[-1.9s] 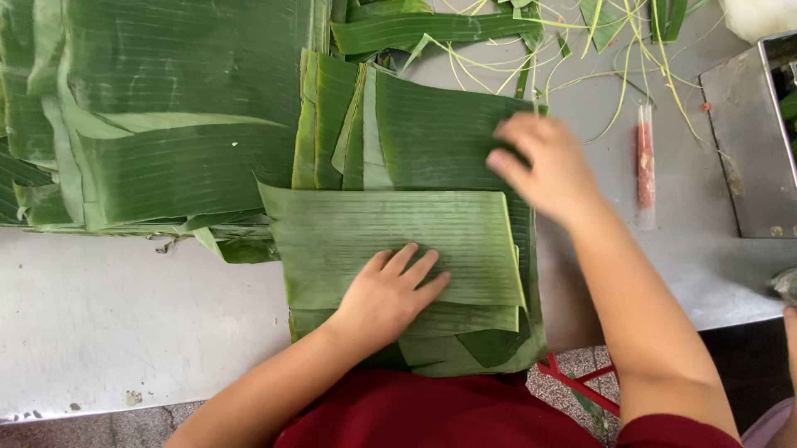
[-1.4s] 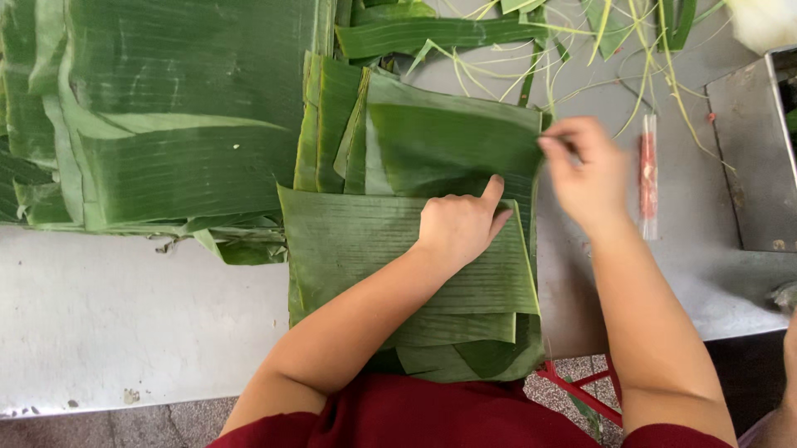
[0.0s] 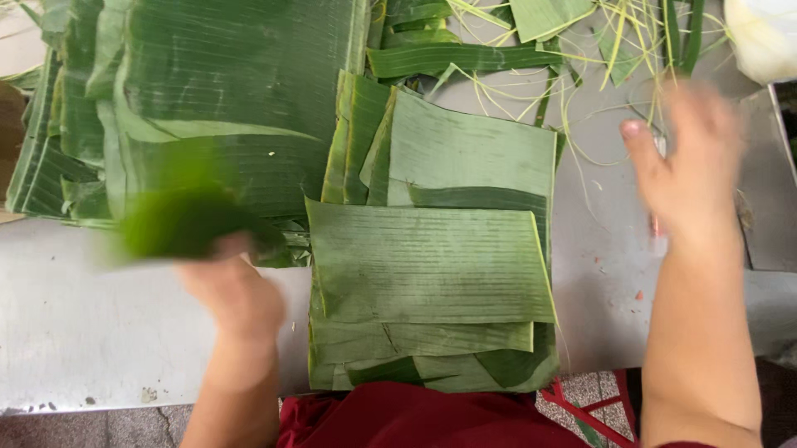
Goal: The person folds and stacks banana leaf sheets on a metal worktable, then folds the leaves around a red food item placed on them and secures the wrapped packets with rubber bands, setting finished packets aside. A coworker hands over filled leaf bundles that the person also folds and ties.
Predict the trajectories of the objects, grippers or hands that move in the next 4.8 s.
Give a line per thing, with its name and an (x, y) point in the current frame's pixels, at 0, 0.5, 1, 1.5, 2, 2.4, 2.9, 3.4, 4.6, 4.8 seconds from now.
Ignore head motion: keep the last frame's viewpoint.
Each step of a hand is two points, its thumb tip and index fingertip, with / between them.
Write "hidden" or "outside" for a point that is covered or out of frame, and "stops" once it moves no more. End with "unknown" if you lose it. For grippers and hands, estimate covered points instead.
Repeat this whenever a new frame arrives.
pale ribbed banana leaf wrapper: (426, 264) (426, 264) (465, 252) (483, 250) (464, 251) (457, 253) (454, 271) (451, 248) (796, 200) outside
dark banana leaf piece: (193, 218) (395, 264) (387, 263) (390, 257) hidden hidden hidden hidden hidden hidden
red sausage in plastic: (656, 224) (654, 196) (405, 280) hidden hidden hidden hidden hidden hidden hidden
banana leaf wrapper with brown mark: (423, 340) (423, 340) (423, 340) (423, 340) (423, 340) (423, 340) (423, 340) (423, 340) (412, 297) (401, 296)
left hand: (230, 230)/(219, 197) (400, 299)/(410, 274) (377, 312)/(395, 292) (389, 295)/(404, 271) (359, 288)/(372, 271) (369, 282)/(373, 271) (367, 288)/(371, 276) (376, 254)/(383, 242) (449, 351)/(472, 284) (408, 353)/(436, 320)
right hand: (623, 161)/(629, 156) (653, 221)/(663, 221) (425, 313)/(414, 288) (441, 310)/(431, 287) (470, 294)/(455, 270) (471, 269)/(467, 249) (475, 271)/(478, 245) (490, 254)/(496, 212) (753, 235)/(773, 222) outside

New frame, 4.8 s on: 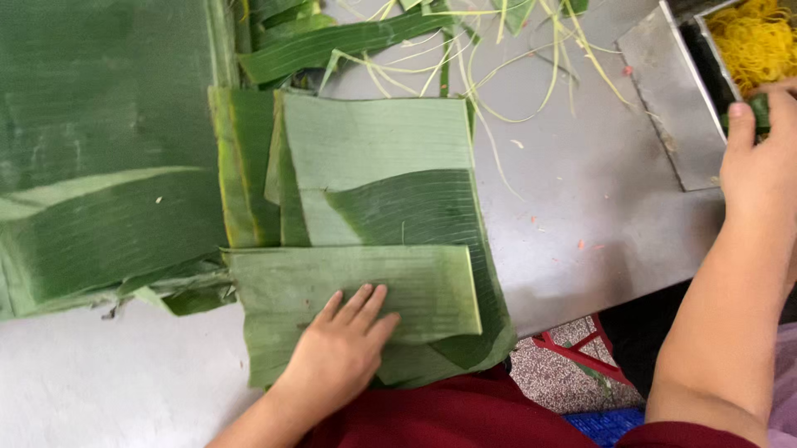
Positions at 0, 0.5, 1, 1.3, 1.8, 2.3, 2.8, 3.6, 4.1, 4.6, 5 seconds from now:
banana leaf wrapper with brown mark: (355, 299) (310, 196) (345, 259) (346, 258) (355, 216) (355, 216) (355, 216) (355, 216) (355, 216) (363, 215) (376, 227)
dark banana leaf piece: (417, 218) (436, 251) (420, 259) (243, 256) (311, 295) (328, 288) (330, 269) (333, 272) (332, 272) (340, 272) (355, 274)
bunch of plastic-wrapped red sausages: hidden hidden hidden hidden (549, 48) (547, 76) (550, 141) (560, 146) stops
red sausage in plastic: hidden hidden hidden hidden hidden hidden (556, 191) (542, 185) (547, 176) (564, 203) (371, 289)
left hand: (374, 353)/(393, 315) (286, 293)/(295, 265) (420, 296)/(413, 253) (277, 297)/(264, 283) (309, 339)/(325, 298) (340, 358)/(352, 302) (348, 330)/(357, 295) (353, 331)/(359, 296) (353, 330)/(359, 295) (359, 324)/(372, 295) (373, 320)/(378, 304)
right hand: (754, 116)/(782, 93) (466, 295)/(465, 268) (467, 267)/(449, 264) (475, 208)/(466, 201) (570, 73)/outside (566, 111)/(580, 74) (565, 113)/(575, 113) (548, 204)/(556, 202) (548, 187)/(558, 174) (573, 191)/(559, 190) (385, 298)/(379, 283)

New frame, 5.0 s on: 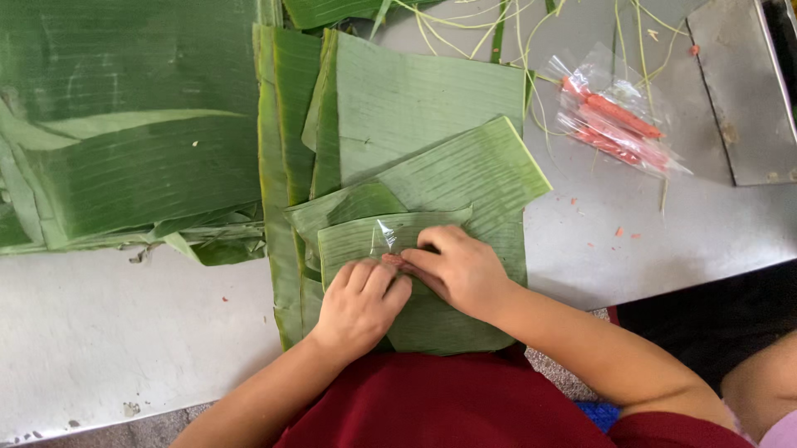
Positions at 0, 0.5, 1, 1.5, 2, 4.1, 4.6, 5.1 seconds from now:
banana leaf wrapper with brown mark: (430, 187) (435, 185) (419, 192) (414, 195) (407, 205) hidden hidden hidden
dark banana leaf piece: (380, 243) (411, 231) hidden hidden hidden hidden hidden hidden
pale banana leaf wrapper: (423, 106) (423, 106) (423, 106) (423, 106) (423, 106) (428, 195) (389, 222) (380, 216)
left hand: (395, 290)/(402, 274) (394, 241)/(382, 210) (360, 251)/(371, 229) (362, 231)/(357, 226) (351, 238)/(354, 225) (410, 274)/(402, 227) (394, 273)/(404, 243) (394, 267)/(397, 197)
right hand: (409, 270)/(404, 254) (441, 266)/(431, 243) (456, 240)/(445, 223) (455, 213)/(447, 192) (453, 211)/(446, 187) unknown

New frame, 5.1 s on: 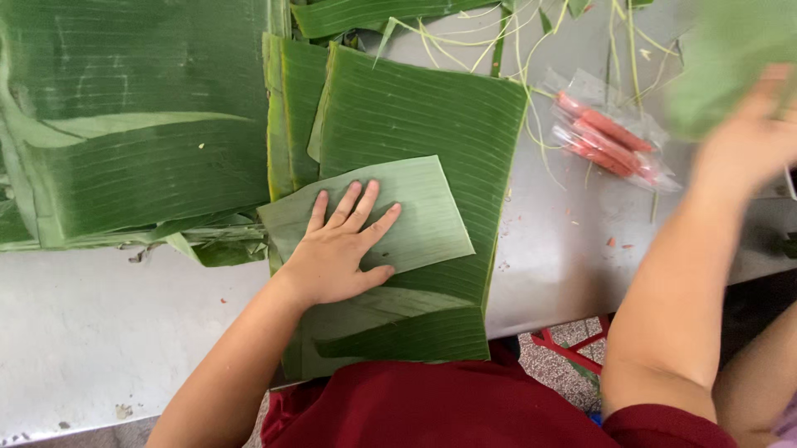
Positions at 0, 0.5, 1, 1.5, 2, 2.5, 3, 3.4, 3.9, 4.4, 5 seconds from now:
pale banana leaf wrapper: (380, 221) (420, 202) (420, 202) (420, 202) (420, 188) (458, 203) (444, 205) (433, 204) (407, 193) (398, 201) (450, 211)
pale banana leaf piece: (735, 62) (291, 181) (283, 233) (288, 226) (297, 224) (352, 246) (384, 244) hidden hidden hidden hidden
red sausage in plastic: hidden hidden hidden (606, 134) (650, 111) (390, 264) hidden hidden hidden hidden hidden
left hand: (391, 273)/(397, 204) (320, 221)/(327, 204) (276, 272)/(288, 227) (290, 275)/(297, 244) (305, 264)/(310, 249) (377, 297)/(384, 275) (364, 278)/(381, 254) (350, 256)/(362, 238) (352, 225)/(346, 210) (346, 219)/(342, 215) (392, 238)/(385, 192)
right hand: (737, 74)/(737, 80) (441, 264)/(439, 231) (640, 89)/(646, 77) (609, 138)/(617, 124) (652, 93)/(642, 87) (414, 308)/(403, 271) (437, 271)/(419, 250) (452, 247)/(440, 230) (463, 203)/(447, 180) (457, 207)/(440, 183) (498, 193)/(509, 140)

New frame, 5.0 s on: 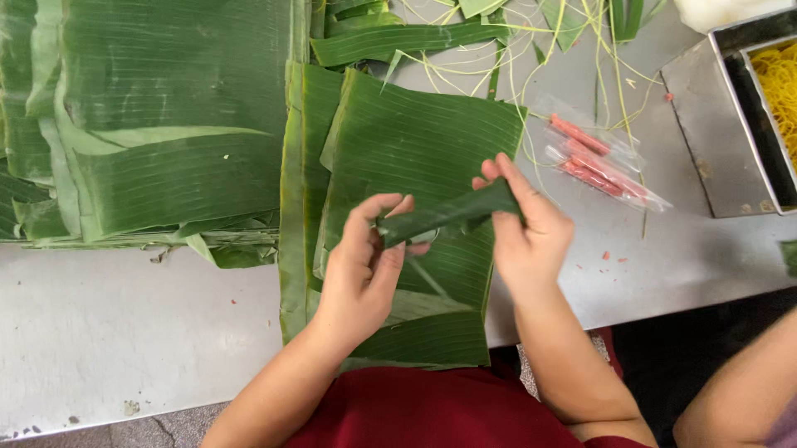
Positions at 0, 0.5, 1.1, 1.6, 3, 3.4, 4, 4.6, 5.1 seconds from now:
pale banana leaf wrapper: (448, 215) (466, 238) outside (774, 175) (774, 175) hidden hidden hidden hidden
dark banana leaf sheet: (423, 162) (423, 162) (418, 178) (362, 248) (388, 218) (397, 221) (408, 224) (418, 253) (416, 253)
light green banana leaf wrapper: hidden hidden hidden hidden (466, 217) (448, 207) (448, 207) (453, 210) (445, 216)
red sausage in plastic: (579, 134) (579, 134) (579, 134) (579, 134) (579, 134) (579, 134) (579, 126) (431, 257) hidden
left hand: (395, 244)/(389, 201) (438, 268)/(445, 238) (406, 280)/(417, 263) (404, 325)/(423, 291) (349, 214)/(356, 203) unknown
right hand: (496, 205)/(504, 156) (524, 233)/(503, 202) (782, 170)/outside (503, 338)/(494, 303) (471, 269)/(472, 232) (586, 213)/(606, 214) (591, 144)/(599, 136) (447, 286)/(447, 259) (447, 271)/(439, 252)

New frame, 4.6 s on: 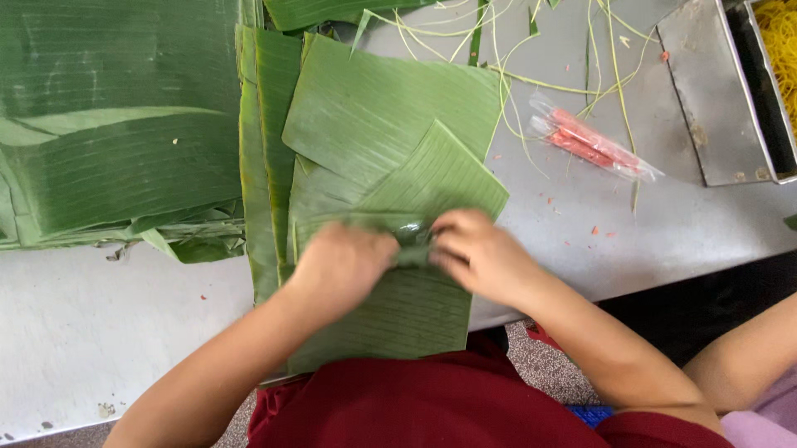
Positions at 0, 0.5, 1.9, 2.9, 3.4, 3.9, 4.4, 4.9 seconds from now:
light green banana leaf wrapper: (436, 187) (428, 194) (381, 209) (427, 216) (791, 127) (776, 138) hidden hidden
light green banana leaf sheet: (380, 109) (380, 109) (380, 109) (380, 109) (380, 109) (380, 109) (331, 199) (339, 202)
gray-green ribbed banana leaf: (398, 311) (398, 311) (398, 311) (398, 311) (380, 245) (356, 230) (411, 295) (416, 292)
left hand: (381, 262)/(379, 247) (356, 248)/(362, 230) (342, 228)/(330, 219) (379, 230)/(388, 199) (399, 330)/(432, 278) (387, 298)/(378, 263) (369, 279)/(381, 258) (404, 273)/(396, 223)
right hand: (431, 268)/(430, 240) (431, 252)/(422, 232) (440, 214)/(419, 194) (465, 215)/(462, 176) (773, 152)/outside (530, 197)/(551, 149) (440, 212)/(447, 177) (441, 203)/(445, 182)

